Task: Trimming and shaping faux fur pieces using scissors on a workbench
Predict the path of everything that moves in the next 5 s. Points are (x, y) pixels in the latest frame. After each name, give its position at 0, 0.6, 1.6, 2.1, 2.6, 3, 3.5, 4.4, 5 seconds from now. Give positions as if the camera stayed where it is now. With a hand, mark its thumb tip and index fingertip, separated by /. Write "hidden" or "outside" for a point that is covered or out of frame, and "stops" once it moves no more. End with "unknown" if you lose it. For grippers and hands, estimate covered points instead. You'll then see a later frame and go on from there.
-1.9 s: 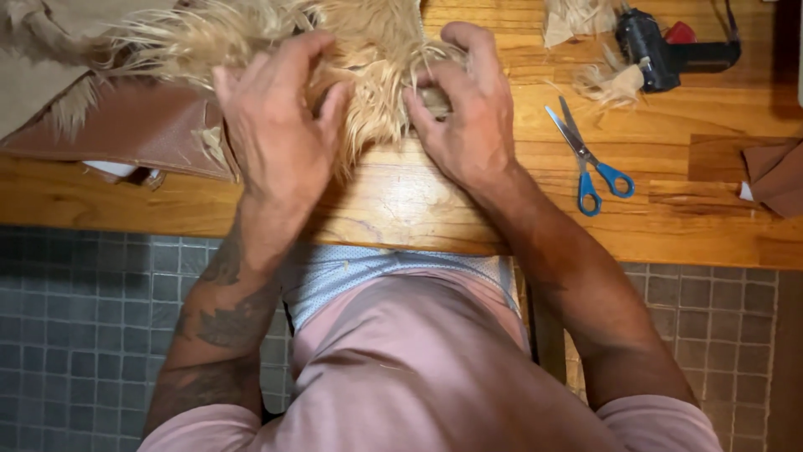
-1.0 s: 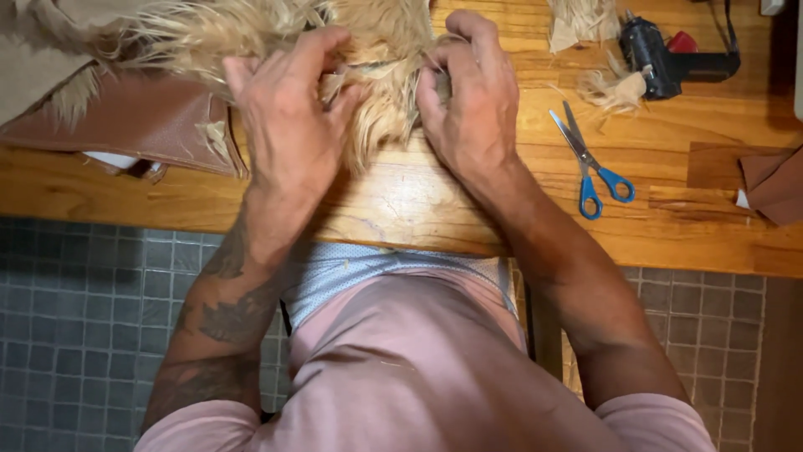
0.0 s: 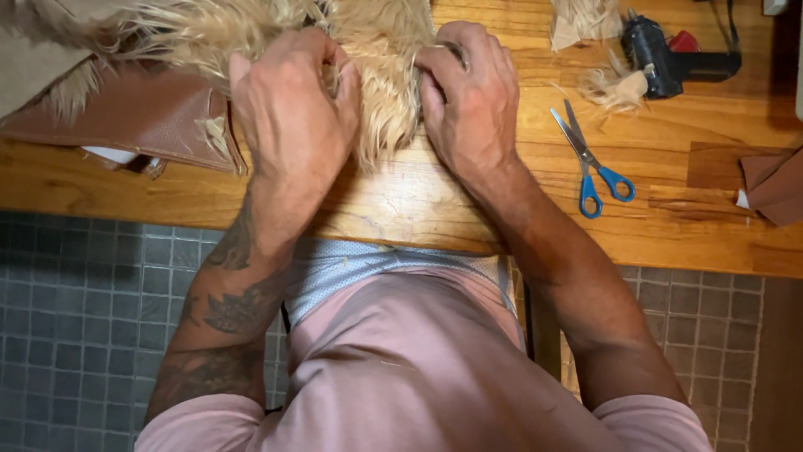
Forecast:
small tan faux fur piece: (386, 100) (383, 101) (385, 83) (375, 52) (383, 74) (369, 100) (365, 106) (377, 95) (383, 159)
left hand: (353, 64)/(336, 62) (347, 64)/(332, 80) (349, 85)/(350, 77) (370, 86)/(355, 79) (374, 104)/(337, 75) (312, 85)/(330, 78) (330, 90)/(340, 83) (329, 96)/(356, 79) (364, 147)/(368, 126)
right hand: (430, 67)/(427, 52) (417, 63)/(422, 56) (383, 105)/(423, 71) (392, 92)/(411, 73) (413, 88)/(405, 64) (404, 98)/(407, 78) (397, 109)/(396, 95) (412, 99)/(419, 101) (423, 202)/(431, 206)

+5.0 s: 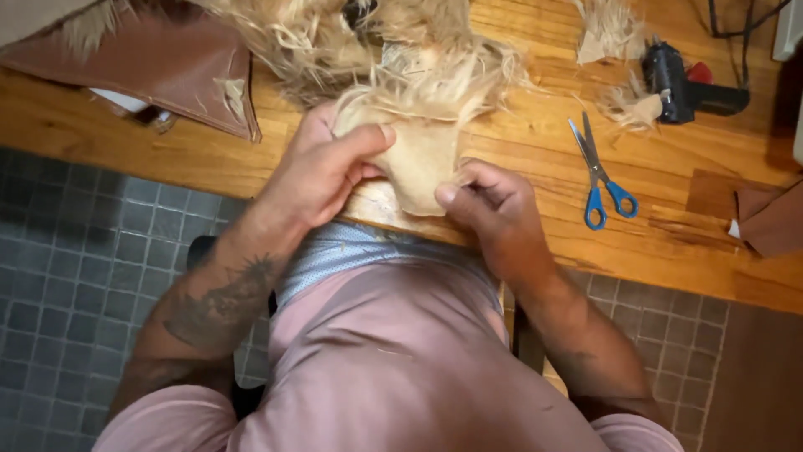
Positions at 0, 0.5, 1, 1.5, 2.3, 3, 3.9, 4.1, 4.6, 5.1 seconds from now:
small tan faux fur piece: (412, 144) (403, 167) (407, 190) (403, 191) (401, 211) (381, 202) (386, 185) (389, 182) (412, 203) (437, 180)
left hand: (395, 130)/(399, 111) (411, 181)/(400, 146) (436, 209)/(428, 178) (436, 221)/(419, 146) (439, 243)/(412, 212) (371, 180)/(394, 185) (378, 150)/(387, 131) (409, 172)/(395, 130) (404, 190)/(404, 189) (435, 220)/(434, 206)
right hand: (445, 192)/(451, 198) (427, 202)/(453, 171) (423, 215)/(437, 224) (436, 190)/(456, 187) (449, 211)/(473, 208) (394, 258)/(385, 259) (426, 195)/(427, 195) (396, 223)/(417, 158) (438, 234)/(440, 216) (447, 235)/(445, 225)

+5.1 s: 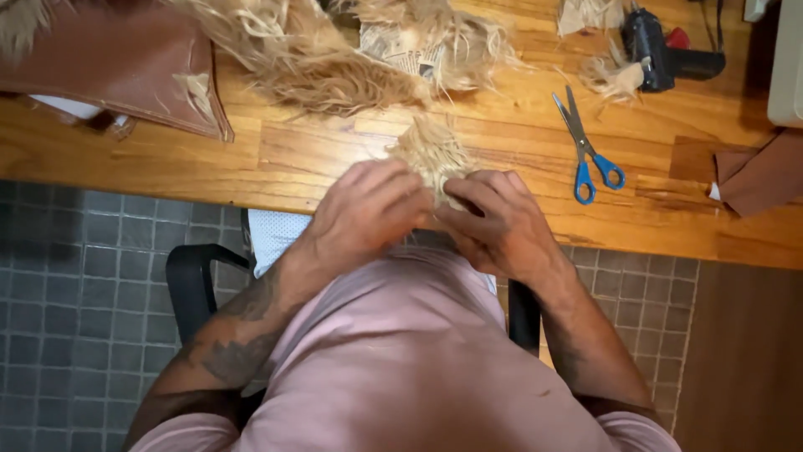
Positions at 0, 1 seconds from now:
small tan faux fur piece: (429, 169) (417, 181)
left hand: (431, 211)/(429, 197) (407, 135)/(395, 140)

